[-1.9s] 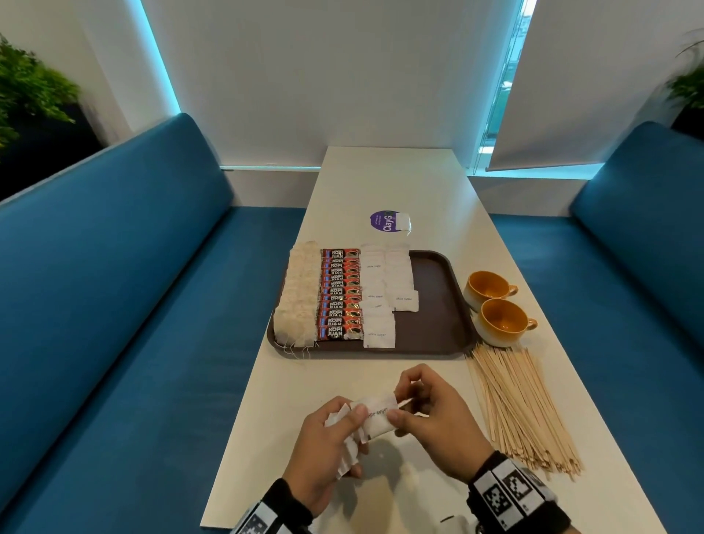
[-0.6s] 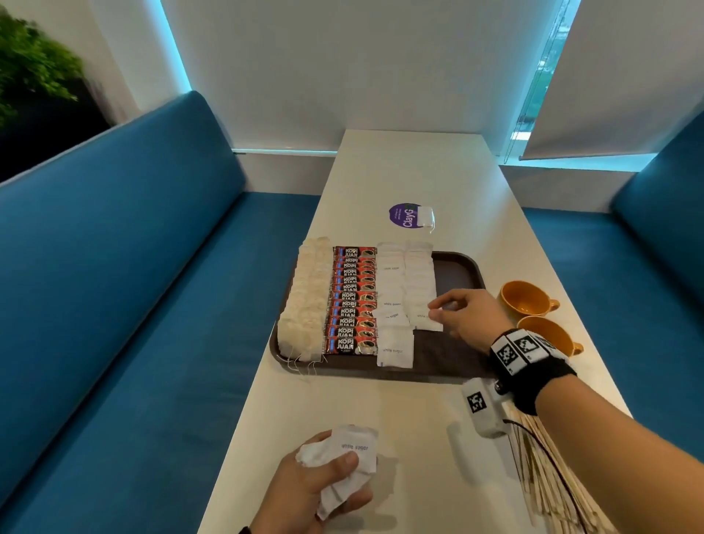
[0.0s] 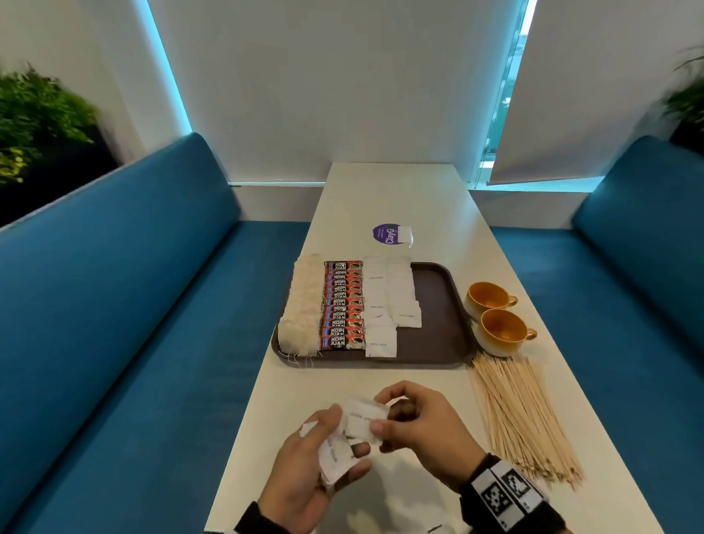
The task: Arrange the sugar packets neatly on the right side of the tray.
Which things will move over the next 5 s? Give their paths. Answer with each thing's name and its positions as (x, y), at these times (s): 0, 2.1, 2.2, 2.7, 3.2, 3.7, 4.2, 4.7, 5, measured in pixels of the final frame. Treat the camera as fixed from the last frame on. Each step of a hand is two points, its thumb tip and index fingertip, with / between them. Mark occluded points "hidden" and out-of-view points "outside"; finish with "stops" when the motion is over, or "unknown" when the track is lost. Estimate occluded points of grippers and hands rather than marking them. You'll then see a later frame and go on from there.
stack of white sugar packets: (333, 451) (337, 447) (338, 443) (322, 448) (334, 456) (342, 449) (331, 433) stops
white sugar packet: (365, 421) (407, 323) (407, 324) (407, 324) (407, 324) (407, 324) hidden hidden hidden
white sugar packet: hidden hidden hidden (363, 450) (372, 429) (376, 431) (415, 330) (409, 333) (410, 333)
left hand: (347, 415)/(353, 418) (350, 443)/(347, 444) (362, 431)/(353, 438) (353, 421)/(354, 429) (368, 452)/(362, 439) (354, 406)/(364, 420) (344, 435)/(350, 416) (346, 430)/(350, 421) (342, 431)/(347, 415)
right hand: (374, 432)/(378, 409) (415, 317)/(417, 316) (408, 328)/(410, 327) (364, 465)/(362, 445) (391, 429)/(396, 423) (390, 452)/(383, 421) (424, 343)/(424, 329) (418, 333)/(416, 330) (405, 332)/(404, 330)

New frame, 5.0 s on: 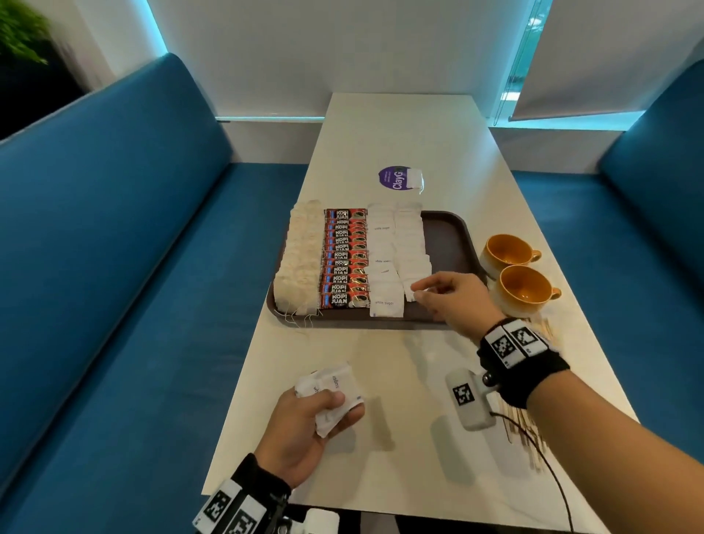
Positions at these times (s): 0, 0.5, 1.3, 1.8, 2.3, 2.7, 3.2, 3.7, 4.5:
stack of white sugar packets: (331, 395) (333, 420) (343, 413) (334, 405) (333, 404) (333, 404) (333, 400) (329, 402) (330, 394)
white sugar packet: hidden (377, 413) (391, 401) (426, 309) (421, 296) stops
white sugar packet: hidden hidden hidden hidden hidden hidden hidden (374, 399) (387, 389)
left hand: (344, 398)/(350, 380) (372, 404)/(372, 400) (363, 381)/(369, 389) (343, 410)/(355, 386) (348, 414)/(355, 392) (352, 414)/(354, 391) (346, 406)/(355, 391) (354, 378)/(366, 380) (373, 404)/(365, 374)
right hand: (416, 292)/(414, 289) (394, 405)/(392, 396) (401, 406)/(394, 380) (435, 313)/(433, 298) (428, 293)/(444, 278) (426, 286)/(438, 287) (433, 278)/(444, 263) (384, 397)/(384, 388) (406, 391)/(407, 383)

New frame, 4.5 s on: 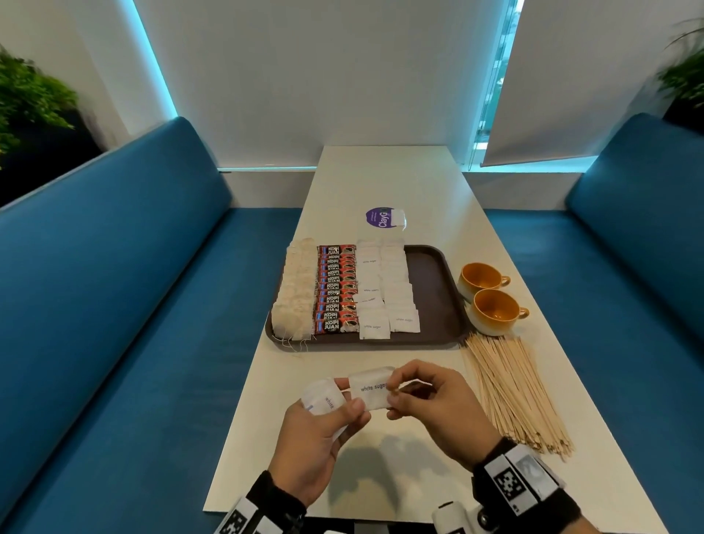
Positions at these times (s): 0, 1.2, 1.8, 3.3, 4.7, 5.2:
stack of white sugar packets: (323, 402) (332, 413) (328, 421) (329, 398) (327, 403) (342, 420)
white sugar packet: (372, 389) (400, 325) (404, 325) (404, 325) hidden hidden
white sugar packet: hidden hidden (352, 395) (387, 356) (406, 327) (406, 327)
white sugar packet: hidden hidden hidden hidden (357, 385) (382, 399)
left hand: (362, 408)/(355, 385) (345, 410)/(349, 407) (337, 378)/(351, 398) (344, 387)/(350, 382) (357, 395)/(356, 383) (368, 397)/(371, 399)
right hand: (390, 396)/(391, 387) (407, 325)/(412, 318) (365, 403)/(363, 379) (400, 363)/(396, 347) (368, 391)/(371, 380) (395, 391)/(392, 376)

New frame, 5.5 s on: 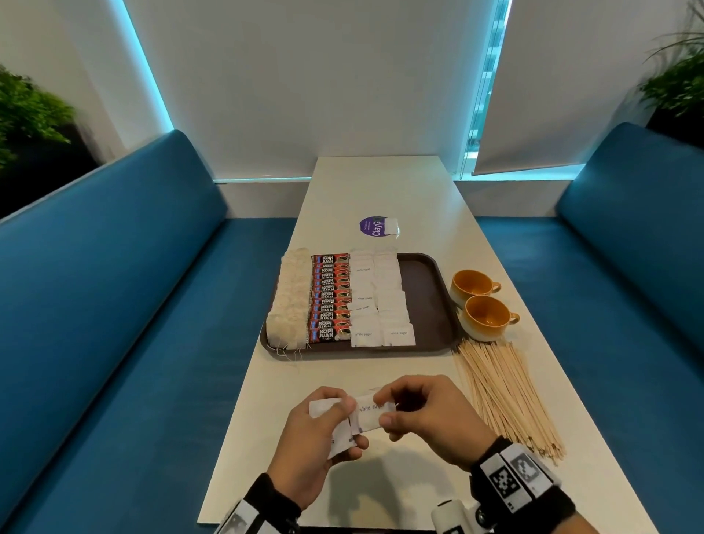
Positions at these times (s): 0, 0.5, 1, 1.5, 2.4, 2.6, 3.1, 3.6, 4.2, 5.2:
stack of white sugar packets: (333, 424) (309, 428) (307, 430) (318, 409) (332, 413) (335, 416) hidden hidden hidden hidden
white sugar packet: (374, 411) (382, 336) (363, 336) (365, 336) (365, 336) (365, 336) (365, 336) (365, 336) (365, 336) hidden
white sugar packet: hidden hidden hidden hidden (371, 406) (371, 408) (396, 333) (389, 336) (400, 335) (400, 335)
white sugar packet: hidden hidden hidden hidden hidden hidden (320, 425) (328, 416) (347, 393) (367, 334)
left hand: (355, 404)/(351, 402) (322, 413)/(325, 407) (321, 421)/(325, 413) (327, 420)/(335, 404) (358, 404)/(356, 406) (344, 387)/(353, 399) (317, 440)/(335, 411) (329, 428)/(337, 404) (332, 390)/(340, 383) (360, 352)/(350, 329)
right hand: (383, 421)/(380, 407) (392, 341)/(390, 333) (373, 339)/(372, 335) (370, 337)/(370, 337) (388, 415)/(391, 404) (387, 417)/(380, 392) (405, 333)/(403, 325) (391, 340)/(393, 337) (357, 397)/(361, 386) (375, 336)/(373, 332)

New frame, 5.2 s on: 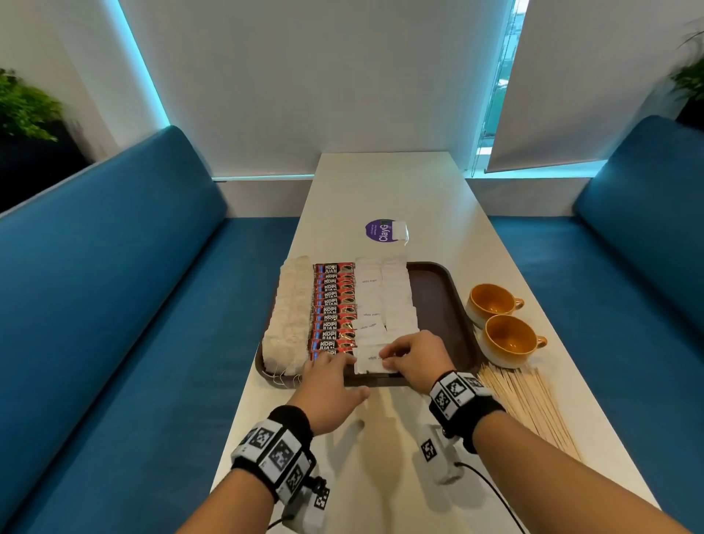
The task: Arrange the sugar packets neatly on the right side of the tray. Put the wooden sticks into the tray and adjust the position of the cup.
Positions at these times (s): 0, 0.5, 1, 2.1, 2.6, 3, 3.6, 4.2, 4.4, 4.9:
bundle of wooden sticks: (530, 410) (530, 410) (530, 410) (520, 421) (510, 439) (459, 452) (372, 430) (379, 434) (380, 434) (373, 432)
left hand: (367, 383)/(355, 354) (354, 351)/(350, 324) (373, 333)/(364, 311) (544, 452)/(540, 431) (499, 462)/(556, 421) (466, 470)/(490, 424) (351, 457)/(356, 416) (354, 468)/(363, 435) (356, 464)/(365, 436) (356, 463)/(362, 441)
right hand: (383, 362)/(381, 357) (418, 327)/(422, 319) (407, 334)/(410, 326) (527, 454)/(572, 436) (530, 475)/(556, 449) (493, 494)/(488, 439) (404, 471)/(389, 422) (401, 463)/(399, 436) (415, 472)/(404, 446) (401, 461)/(394, 439)

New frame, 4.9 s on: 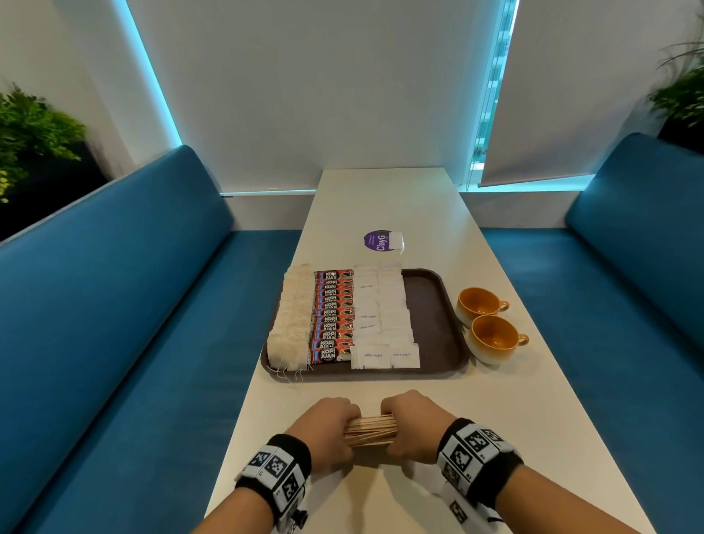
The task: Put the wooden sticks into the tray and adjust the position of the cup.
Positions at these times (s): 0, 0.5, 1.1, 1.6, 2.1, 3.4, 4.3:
bundle of wooden sticks: (371, 431) (373, 435) (373, 440) (385, 418) (379, 403) (380, 385) (386, 393)
left hand: (351, 449)/(358, 430) (358, 443)/(364, 428) (362, 450)/(369, 432) (385, 444)/(389, 428) (410, 413)/(415, 379) (417, 446)/(395, 394) (408, 365)/(416, 361)
right hand: (392, 447)/(386, 428) (388, 452)/(393, 437) (393, 463)/(396, 443) (387, 442)/(384, 404) (341, 346)/(348, 365) (342, 370)/(361, 387) (365, 408)/(366, 409)

